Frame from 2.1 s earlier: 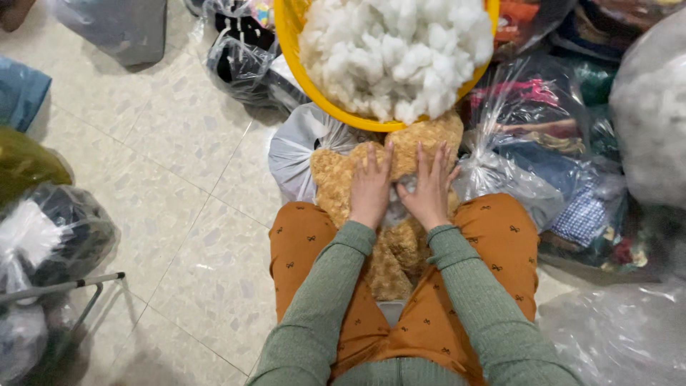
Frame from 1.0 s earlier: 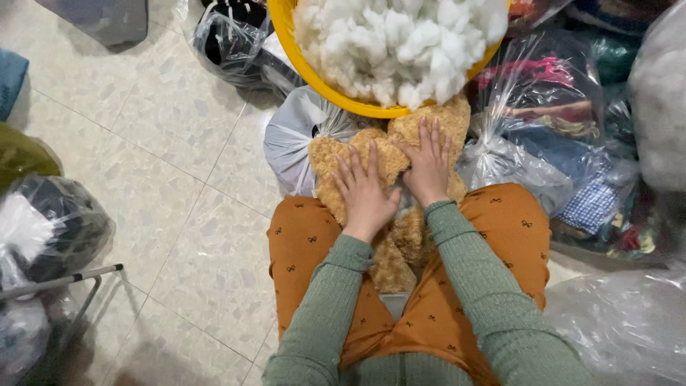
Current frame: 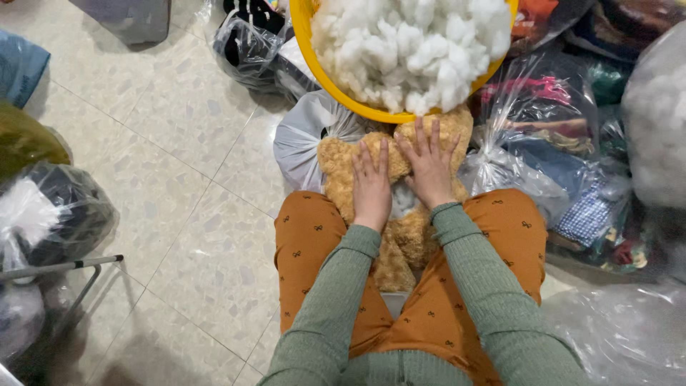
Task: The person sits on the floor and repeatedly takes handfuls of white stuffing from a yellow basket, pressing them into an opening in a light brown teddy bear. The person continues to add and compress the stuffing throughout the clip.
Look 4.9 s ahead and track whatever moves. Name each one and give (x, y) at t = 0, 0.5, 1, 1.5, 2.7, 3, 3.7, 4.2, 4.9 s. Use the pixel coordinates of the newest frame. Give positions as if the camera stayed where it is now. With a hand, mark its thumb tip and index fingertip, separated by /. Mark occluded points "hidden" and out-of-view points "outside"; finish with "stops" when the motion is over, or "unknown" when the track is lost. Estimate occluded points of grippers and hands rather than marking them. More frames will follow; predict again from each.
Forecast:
light brown teddy bear: (394, 190) (391, 181) (399, 191) (398, 188) (401, 183) (402, 176) (401, 180) (401, 184) (400, 187)
tuft of white stuffing: hidden hidden hidden hidden hidden (456, 78) (450, 78) (427, 178) (408, 187)
left hand: (372, 183)/(382, 141) (380, 184)/(365, 135) (398, 196)/(377, 145) (373, 191)/(387, 148) (419, 179)/(393, 137) (413, 161)/(386, 128) (411, 163)/(382, 131) (417, 182)/(416, 149) (420, 206)/(394, 158)
right hand: (408, 178)/(396, 136) (405, 143)/(383, 128) (412, 192)/(439, 141) (416, 195)/(464, 156) (444, 129)/(481, 103) (440, 97)/(476, 52) (468, 83)/(463, 69) (427, 210)/(428, 194) (420, 198)/(421, 194)

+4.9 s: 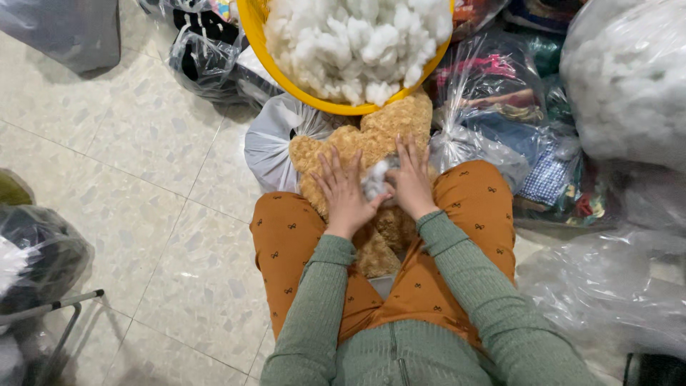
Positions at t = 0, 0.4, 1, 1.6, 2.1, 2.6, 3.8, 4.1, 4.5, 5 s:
left hand: (388, 195)/(357, 153) (352, 185)/(344, 140) (369, 186)/(348, 142) (379, 184)/(343, 141) (363, 174)/(341, 136) (364, 178)/(341, 137) (369, 189)/(348, 148) (347, 171)/(339, 127) (354, 183)/(352, 146) (379, 174)/(348, 135)
right hand: (388, 189)/(389, 184) (383, 181)/(391, 167) (384, 162)/(372, 137) (382, 161)/(376, 142) (376, 180)/(372, 146) (378, 162)/(373, 145) (373, 145)/(370, 144) (377, 165)/(374, 156) (373, 154)/(364, 145) (387, 159)/(398, 119)

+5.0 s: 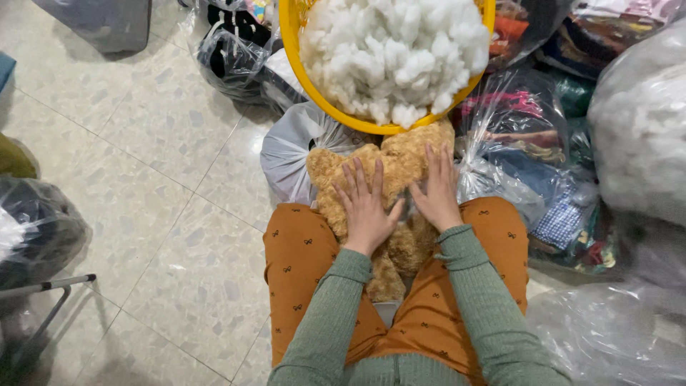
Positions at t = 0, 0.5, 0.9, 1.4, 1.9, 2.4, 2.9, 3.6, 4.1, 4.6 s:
left hand: (403, 201)/(377, 159) (400, 210)/(385, 170) (401, 202)/(378, 169) (398, 189)/(369, 164) (396, 184)/(367, 159) (389, 190)/(366, 164) (397, 207)/(384, 171) (409, 222)/(390, 172) (401, 215)/(384, 164) (384, 214)/(391, 169)
right hand: (411, 185)/(428, 146) (411, 187)/(424, 160) (416, 168)/(436, 138) (415, 105)/(429, 67) (430, 95)/(435, 94) (427, 208)/(426, 195) (420, 218)/(441, 178) (411, 215)/(432, 160) (405, 219)/(429, 166) (416, 196)/(461, 168)

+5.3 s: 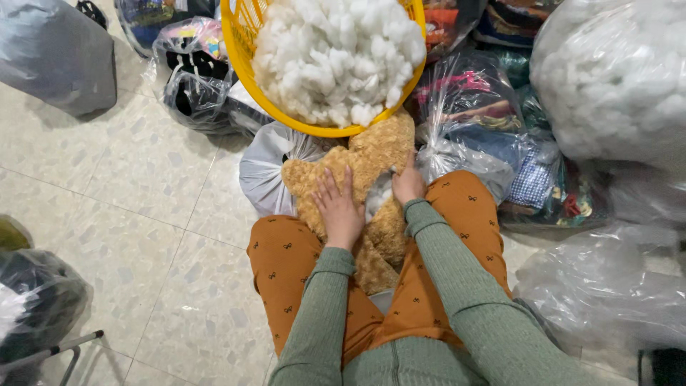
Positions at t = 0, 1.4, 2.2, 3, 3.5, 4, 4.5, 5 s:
light brown teddy bear: (359, 202) (356, 187) (358, 192) stops
tuft of white stuffing: hidden (360, 107) (371, 139) (381, 185) (377, 179) (372, 176) (368, 177) hidden
left hand: (361, 205)/(346, 165) (349, 169)/(322, 158) (348, 171)/(322, 157) (376, 199)/(369, 190) (359, 185)/(344, 145) (360, 182)/(350, 141) (331, 162)/(335, 122) (373, 180)/(338, 143)
right hand: (394, 175)/(416, 147) (356, 119)/(362, 99) (389, 143)/(391, 136) (380, 198)/(392, 155) (366, 187)/(413, 144) (378, 189)/(408, 151) (370, 187)/(400, 150) (365, 193)/(403, 150)

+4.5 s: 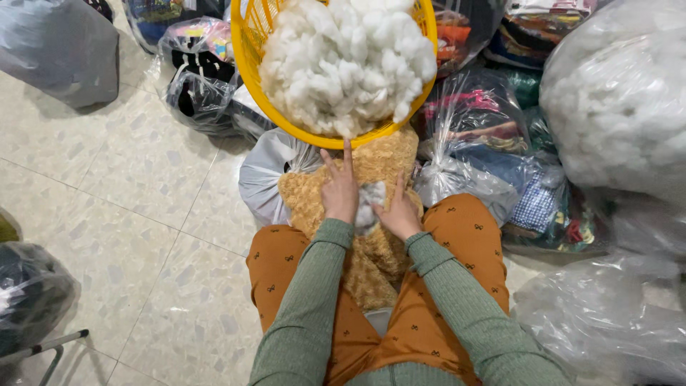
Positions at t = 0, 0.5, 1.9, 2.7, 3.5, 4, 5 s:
left hand: (335, 180)/(342, 140) (377, 202)/(343, 163) (359, 223)/(338, 181) (378, 208)/(348, 169) (368, 208)/(347, 170) (364, 205)/(340, 177) (361, 194)/(340, 174)
right hand: (373, 207)/(406, 170) (367, 213)/(408, 171) (372, 215)/(409, 175) (378, 208)/(405, 170) (368, 211)/(404, 173) (369, 215)/(404, 174) (399, 121)/(410, 118)

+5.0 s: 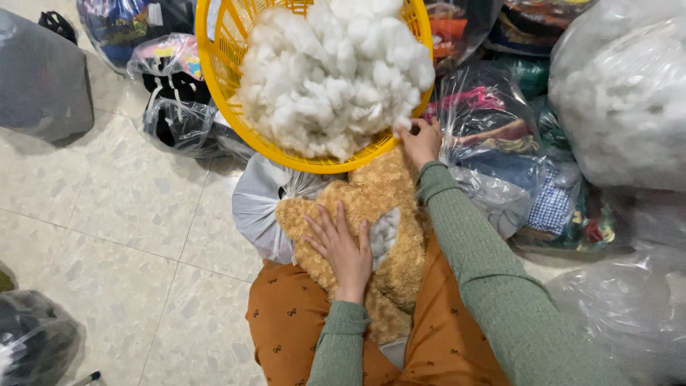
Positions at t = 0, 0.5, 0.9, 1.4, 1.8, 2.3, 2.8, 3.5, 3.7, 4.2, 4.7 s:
tuft of white stuffing: (402, 124) (396, 141) (389, 224) (393, 240) (391, 239) hidden hidden hidden hidden hidden hidden
left hand: (364, 222)/(339, 201) (366, 223)/(341, 202) (359, 233)/(340, 209) (386, 246)/(385, 236) (387, 246)/(365, 211) (353, 234)/(341, 202) (372, 234)/(332, 201) (375, 245)/(336, 212) (348, 248)/(333, 208) (371, 249)/(340, 219) (371, 246)/(344, 211)
right hand: (399, 127)/(411, 123) (396, 138)/(407, 134) (413, 230)/(409, 223) (389, 241)/(399, 223) (384, 236)/(388, 230) (371, 230)/(367, 190) (371, 199)/(357, 191) (371, 207)/(348, 187) (386, 216)/(367, 170) (380, 231)/(387, 178) (378, 231)/(385, 174)

